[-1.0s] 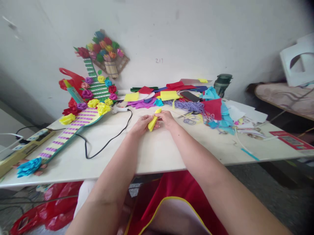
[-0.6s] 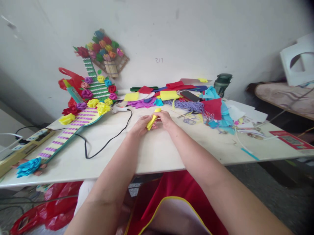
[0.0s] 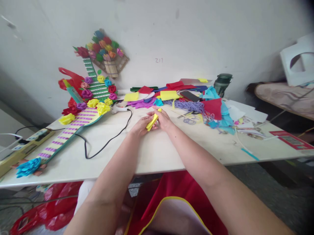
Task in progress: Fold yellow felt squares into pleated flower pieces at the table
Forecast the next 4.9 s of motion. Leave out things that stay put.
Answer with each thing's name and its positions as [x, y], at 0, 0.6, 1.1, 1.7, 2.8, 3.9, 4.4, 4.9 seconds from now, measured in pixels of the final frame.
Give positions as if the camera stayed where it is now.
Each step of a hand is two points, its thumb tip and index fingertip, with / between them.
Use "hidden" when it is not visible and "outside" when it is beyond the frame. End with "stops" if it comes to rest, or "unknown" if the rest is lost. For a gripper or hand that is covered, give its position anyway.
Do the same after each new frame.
folded yellow felt piece: [154, 120] [153, 120] [150, 118] [152, 118] [154, 113] [157, 113] stops
metal scissors: [187, 119] [187, 119] [187, 119] [187, 119] [187, 119] [187, 119] [187, 119] [181, 113]
right hand: [153, 108]/[152, 107] [159, 103]/[152, 109] [149, 109]/[151, 116] [151, 111]/[152, 116] [152, 110]/[150, 114] [157, 104]/[154, 111] [170, 102]/[166, 106] [184, 114]/[184, 113]

